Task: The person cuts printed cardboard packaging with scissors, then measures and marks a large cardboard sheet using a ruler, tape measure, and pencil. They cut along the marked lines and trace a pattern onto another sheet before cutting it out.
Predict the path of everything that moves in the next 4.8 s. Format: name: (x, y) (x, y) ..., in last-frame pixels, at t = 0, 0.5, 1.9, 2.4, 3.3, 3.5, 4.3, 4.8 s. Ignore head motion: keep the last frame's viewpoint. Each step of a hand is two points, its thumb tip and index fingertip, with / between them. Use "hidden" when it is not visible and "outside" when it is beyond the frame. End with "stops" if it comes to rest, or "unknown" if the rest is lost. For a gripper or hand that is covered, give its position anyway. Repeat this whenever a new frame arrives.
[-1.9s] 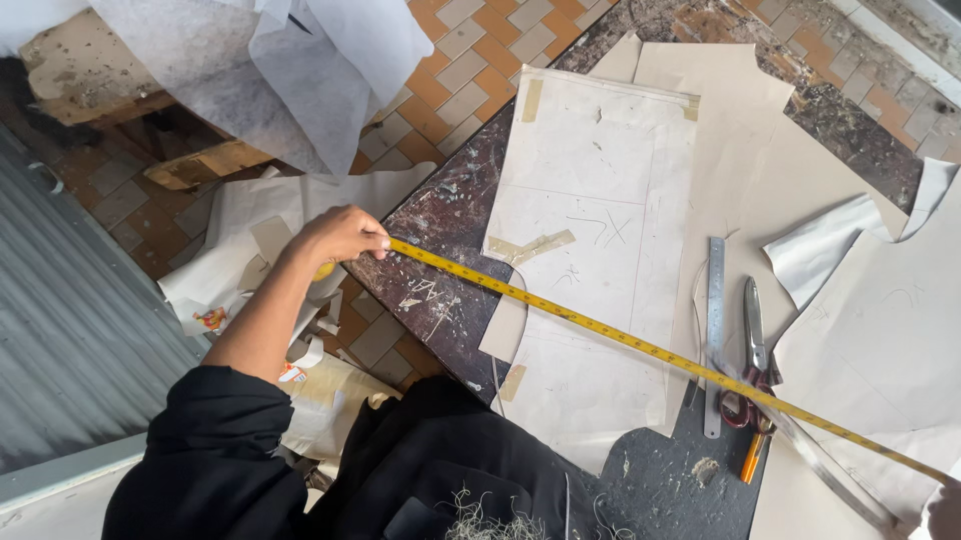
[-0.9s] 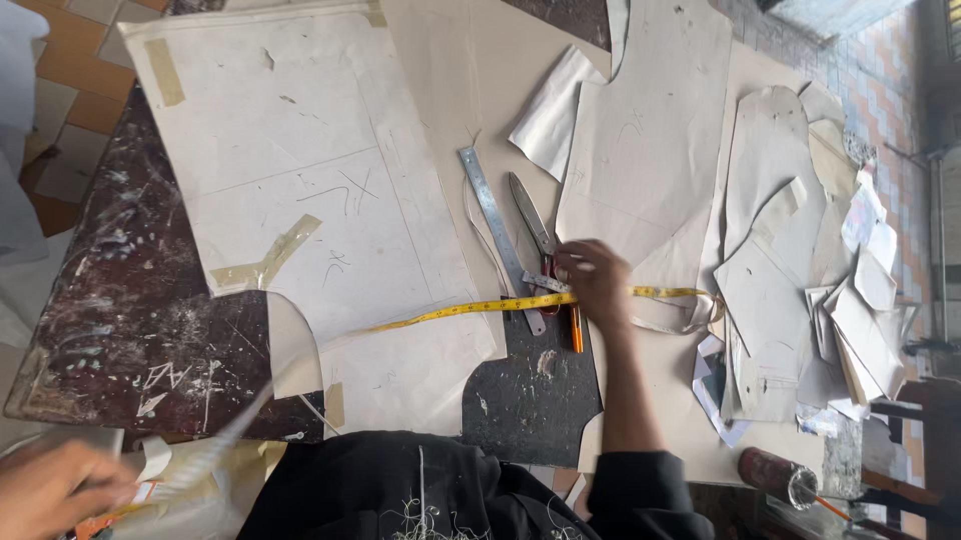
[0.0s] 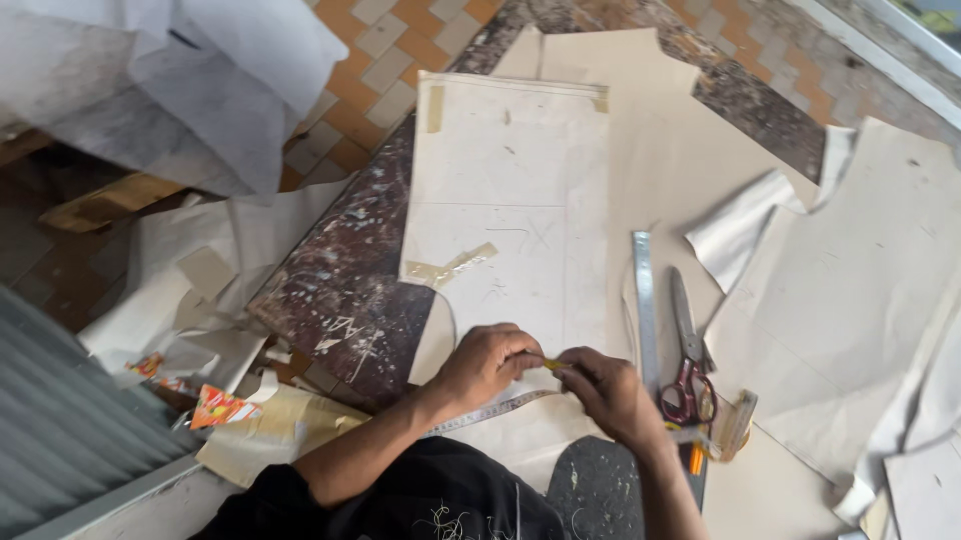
yellow tape measure: (554, 364) (520, 293) (519, 291) (523, 291) (526, 294) (524, 289) (641, 410) (610, 470)
white taped XL pattern: (508, 247) (508, 247) (508, 247) (508, 247) (508, 247) (508, 247) (533, 252) (451, 239)
left hand: (534, 364)/(536, 356) (424, 273)/(415, 245) (443, 324)/(430, 282) (440, 323)/(425, 278) (442, 329)/(428, 283) (439, 329)/(428, 282) (462, 258)/(442, 214) (410, 130)/(432, 111)
right hand: (565, 378)/(563, 368) (606, 310)/(614, 310) (610, 302)/(619, 308) (610, 304)/(619, 308) (618, 309)/(626, 314) (621, 311)/(625, 313) (779, 515)/(787, 512) (739, 537)/(754, 535)

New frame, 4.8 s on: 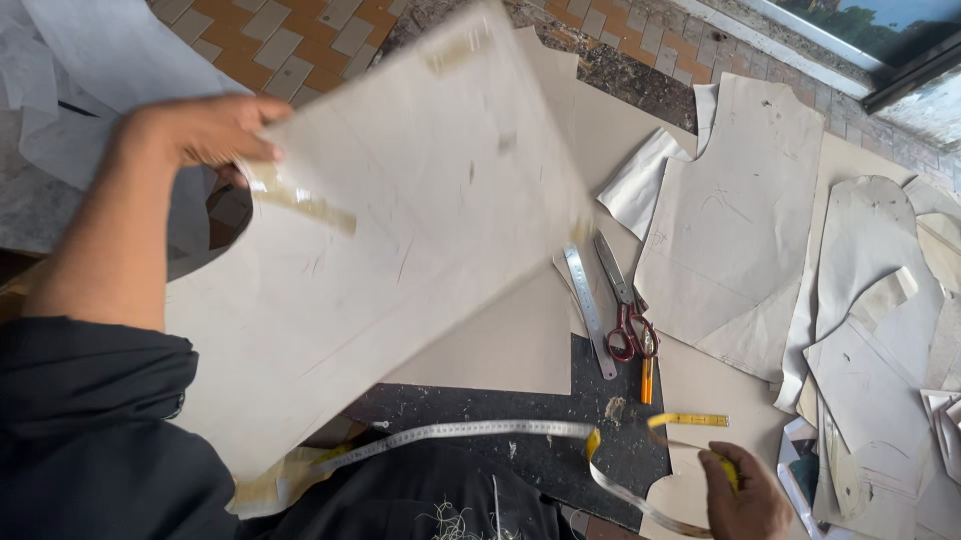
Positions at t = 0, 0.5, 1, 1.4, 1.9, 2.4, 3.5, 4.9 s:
yellow tape measure: (578, 430) (578, 432) (536, 322) (522, 308) (526, 306) (502, 411) (682, 451) (720, 406)
white taped XL pattern: (368, 255) (396, 327) (396, 327) (396, 327) (396, 327) (308, 310) (262, 298) (437, 244)
left hand: (283, 159)/(304, 135) (570, 411)/(608, 360) (500, 233)/(494, 221) (507, 217)/(509, 208) (511, 206)/(511, 202) (471, 214)/(465, 191) (209, 410)/(167, 410) (396, 270)/(377, 257)
right hand: (703, 456)/(717, 450) (587, 395)/(584, 390) (580, 406)/(565, 407) (554, 400)/(544, 405) (561, 396)/(549, 414) (543, 412)/(566, 391) (854, 419)/(899, 421) (771, 397)/(753, 382)

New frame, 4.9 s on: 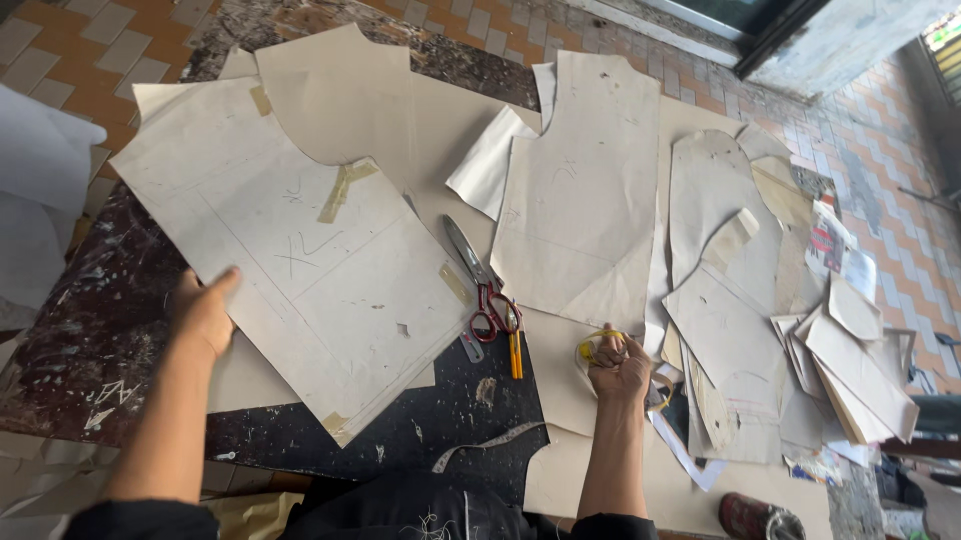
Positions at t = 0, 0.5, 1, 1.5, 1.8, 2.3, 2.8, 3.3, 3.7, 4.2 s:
yellow tape measure: (593, 353) (581, 325) (596, 399) (555, 403) (447, 388) (501, 391) (527, 386) (528, 375) (539, 312) (591, 325)
white taped XL pattern: (293, 247) (293, 244) (198, 227) (318, 247) (406, 230) (545, 219) (600, 198) stops
beige cardboard bodice pattern: (353, 112) (353, 112) (353, 112) (353, 112) (353, 112) (320, 220) (279, 244) (342, 269) (272, 255) (284, 244)
off-white bodice pattern: (578, 195) (571, 174) (642, 197) (589, 223) (589, 223) (589, 223) hidden hidden hidden hidden
left hand: (234, 271)/(217, 264) (258, 357)/(202, 328) (88, 345)/(81, 301) (222, 337)/(209, 297) (321, 327)/(299, 296) (236, 306)/(192, 295) (343, 367)/(355, 389) (133, 224)/(69, 202) outside (128, 375)/(138, 367)
right hand: (624, 330)/(608, 321) (623, 272)/(603, 293) (730, 305)/(720, 327) (458, 423)/(461, 386) (467, 350)/(460, 370) (634, 335)/(624, 320) (563, 380)/(572, 398) (538, 386)/(538, 387) (581, 261)/(616, 241) (472, 346)/(477, 334)

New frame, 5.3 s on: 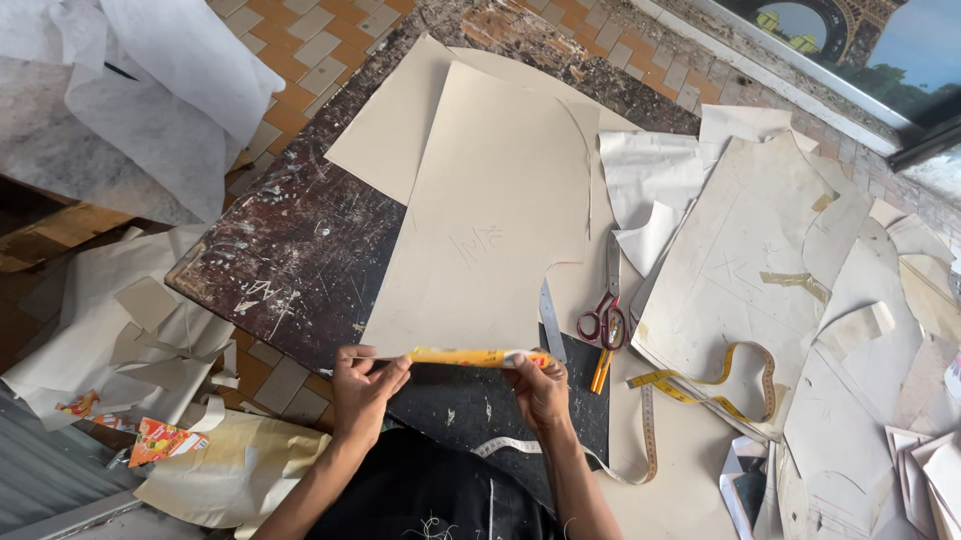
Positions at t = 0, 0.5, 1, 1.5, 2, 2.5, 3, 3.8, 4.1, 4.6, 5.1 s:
beige cardboard bodice pattern: (488, 225) (492, 201) (467, 190) (468, 184) (465, 196) (461, 205) (464, 199) (483, 198) (492, 202) (490, 201) (491, 214)
red-handled scissors: (610, 300) (610, 300) (611, 295) (581, 343) (517, 381) (511, 372) (507, 377) (491, 371) (489, 373) (601, 410) (649, 373)
left hand: (402, 360)/(374, 346) (444, 341)/(484, 320) (452, 333)/(477, 309) (466, 318)/(491, 295) (471, 331)/(498, 305) (471, 340)/(499, 313) (468, 343)/(491, 317) (418, 313)/(410, 323) (417, 313)/(408, 318) (450, 336)/(468, 316) (489, 347)/(491, 336)
right hand: (519, 356)/(519, 358) (526, 330)/(547, 327) (602, 325)/(609, 327) (570, 366)/(565, 365) (520, 396)/(503, 423) (506, 379)/(489, 407) (508, 386)/(490, 415) (494, 388)/(515, 414) (490, 392)/(513, 416) (599, 436)/(598, 451) (502, 376)/(506, 367)

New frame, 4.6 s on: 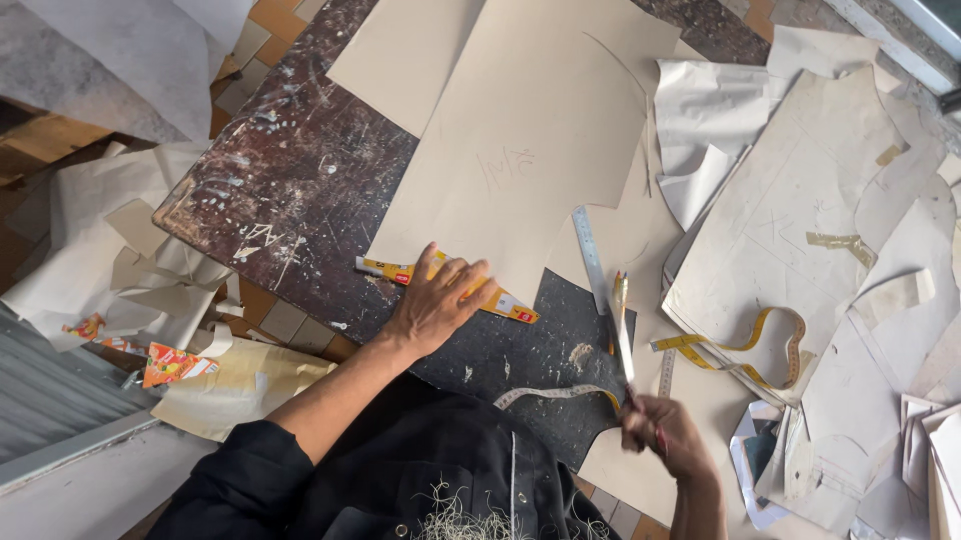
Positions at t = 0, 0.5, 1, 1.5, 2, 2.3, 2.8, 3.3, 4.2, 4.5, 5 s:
white taped XL pattern: (773, 225) (773, 225) (773, 225) (773, 225) (773, 225) (773, 225) (773, 225) (773, 225) (773, 225) (801, 252) (822, 247)
beige cardboard bodice pattern: (518, 150) (517, 167) (516, 172) (522, 168) (512, 151) (491, 160) (488, 169) (713, 246) (914, 381) stops
red-handled scissors: (628, 382) (682, 345) (682, 345) (682, 345) (682, 345) (682, 345) (682, 345) (693, 340) (717, 329) (756, 370) (808, 401)
left hand: (468, 302)/(488, 282) (511, 318)/(514, 305) (523, 335)/(524, 317) (529, 335)/(527, 318) (518, 313)/(508, 310) (455, 396)/(469, 338) (442, 350)/(463, 315) (471, 310)/(485, 298) (617, 259)/(633, 235) (691, 277)/(690, 253) (736, 292)/(729, 269)
right hand: (625, 412)/(621, 423) (525, 347)/(528, 336) (527, 337)/(529, 338) (537, 339)/(536, 327) (555, 334)/(543, 352) (616, 363)/(611, 365) (526, 348)/(518, 333) (744, 423)/(746, 417) (665, 364)/(691, 342) (700, 401)/(726, 382) (712, 420)/(742, 405)

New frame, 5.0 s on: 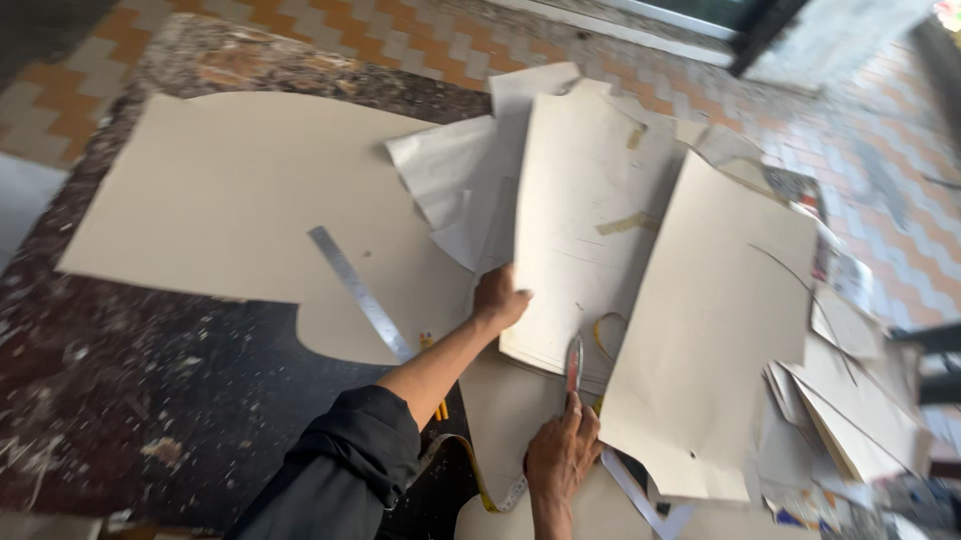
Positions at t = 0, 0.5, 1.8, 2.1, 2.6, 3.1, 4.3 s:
white taped XL pattern: (586, 225) (325, 150) (167, 201) (237, 227) (256, 202) (276, 213) (254, 222)
red-handled scissors: (574, 382) (559, 386) (481, 364) stops
steel ruler: (363, 300) (363, 300) (499, 201) (513, 212) (491, 186) stops
bunch of yellow pencils: (438, 402) (438, 402) (438, 402) (438, 402) (438, 402) (495, 347) (531, 397)
crumpled white paper scrap: (453, 180) (453, 180) (526, 165) (540, 179) (509, 147) stops
left hand: (533, 292)/(523, 273) (283, 243)/(286, 235) (308, 346)/(311, 357) (357, 347)/(369, 370) (172, 258)/(159, 222) (158, 249)/(138, 211) (161, 251)/(129, 218)
right hand: (554, 423)/(576, 397) (520, 410)/(544, 382) (546, 244)/(568, 242) (552, 255)/(583, 253) (455, 365)/(480, 339) (501, 354)/(514, 351) (476, 326)/(497, 317)

